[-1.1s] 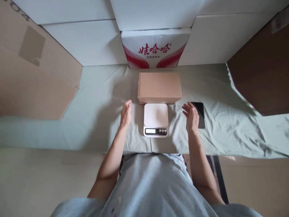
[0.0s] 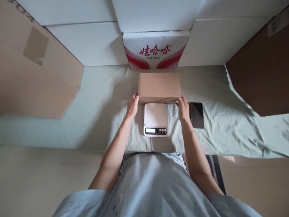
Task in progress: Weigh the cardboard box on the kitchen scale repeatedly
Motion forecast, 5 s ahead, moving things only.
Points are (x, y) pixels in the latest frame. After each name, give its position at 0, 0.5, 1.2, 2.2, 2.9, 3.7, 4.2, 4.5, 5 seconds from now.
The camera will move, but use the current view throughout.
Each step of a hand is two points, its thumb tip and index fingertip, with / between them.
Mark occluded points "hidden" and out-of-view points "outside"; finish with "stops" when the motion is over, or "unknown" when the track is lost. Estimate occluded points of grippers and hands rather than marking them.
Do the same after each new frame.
small brown cardboard box: (159, 87) (161, 91) (160, 108) (160, 107) (166, 83) (160, 87) (160, 87) (160, 87) (162, 80)
left hand: (137, 95)/(139, 93) (131, 107)/(132, 99) (130, 121)/(132, 115) (121, 117)/(123, 111) (135, 98)/(135, 90) (138, 92)/(138, 90) (130, 96)/(130, 93) (135, 94)/(135, 90) (140, 89)/(137, 82)
right hand: (180, 98)/(179, 93) (186, 113)/(188, 101) (183, 128)/(184, 117) (194, 123)/(191, 115) unknown

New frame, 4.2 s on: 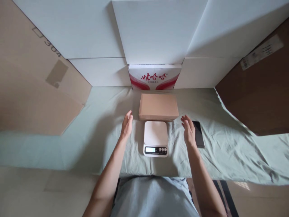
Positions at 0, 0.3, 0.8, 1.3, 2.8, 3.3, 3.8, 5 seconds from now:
small brown cardboard box: (158, 107) (158, 107) (161, 102) (161, 123) (161, 123) (160, 102) (158, 107) (159, 106)
left hand: (131, 114)/(131, 111) (136, 113)/(136, 108) (141, 109)/(138, 102) (138, 135)/(134, 126) (139, 134)/(136, 125) (143, 109)/(139, 103) (139, 111)/(137, 107) (141, 110)/(141, 107)
right hand: (186, 121)/(185, 116) (182, 118)/(181, 112) (181, 113)/(180, 106) (185, 139)/(185, 129) (184, 138)/(183, 129) unknown

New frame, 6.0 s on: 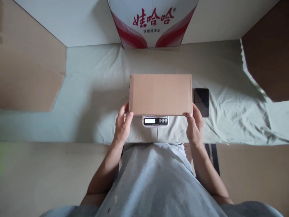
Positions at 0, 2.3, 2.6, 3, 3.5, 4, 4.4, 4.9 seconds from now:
small brown cardboard box: (161, 95) (159, 67) stops
white digital kitchen scale: (156, 121) (156, 121) (156, 121) (156, 121) (156, 121) (156, 110) (155, 112) (156, 122)
left hand: (133, 112)/(131, 102) (136, 77)/(132, 72) (131, 79)/(129, 74) (125, 99)/(123, 93) (128, 102)/(126, 97) (139, 107)/(141, 103) (140, 108)/(141, 104) (131, 89)/(130, 83)

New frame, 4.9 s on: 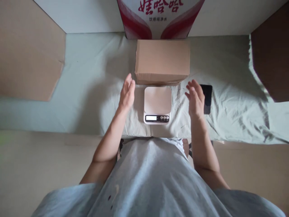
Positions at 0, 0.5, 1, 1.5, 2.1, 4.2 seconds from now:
small brown cardboard box: (163, 61) (171, 53) (165, 86) (163, 89) (163, 89) (162, 65)
left hand: (134, 81)/(132, 75) (134, 70)/(134, 64) (133, 99)/(132, 92) (127, 102)/(127, 93) (120, 102)/(121, 94) (134, 76)/(132, 70)
right hand: (190, 89)/(190, 80) (200, 75)/(196, 64) (193, 106)/(192, 94) (201, 107)/(199, 95) (208, 107)/(204, 97) (192, 81)/(192, 74)

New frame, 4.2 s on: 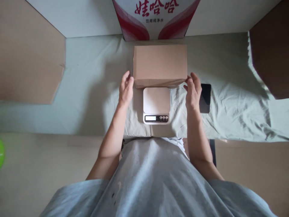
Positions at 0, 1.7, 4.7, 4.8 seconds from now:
small brown cardboard box: (160, 65) (162, 83) (160, 64) (161, 64)
left hand: (132, 77)/(130, 71) (132, 102)/(130, 91) (137, 74)/(134, 69) (134, 74)/(133, 69)
right hand: (190, 80)/(190, 73) (195, 105)/(194, 90) unknown

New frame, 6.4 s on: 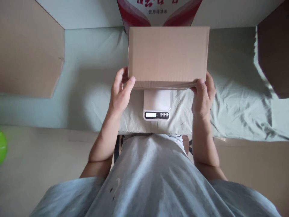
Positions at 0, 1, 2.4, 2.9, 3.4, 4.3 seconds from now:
small brown cardboard box: (168, 57) (162, 84) (163, 82) (168, 51) (163, 59) (163, 59)
left hand: (134, 78)/(132, 67) (131, 101)/(129, 91) (134, 98)/(132, 88) (138, 64)/(136, 57) (134, 69)/(135, 64) (123, 84)/(124, 81)
right hand: (199, 83)/(195, 72) (196, 103)/(194, 92) (196, 102)/(192, 90) unknown

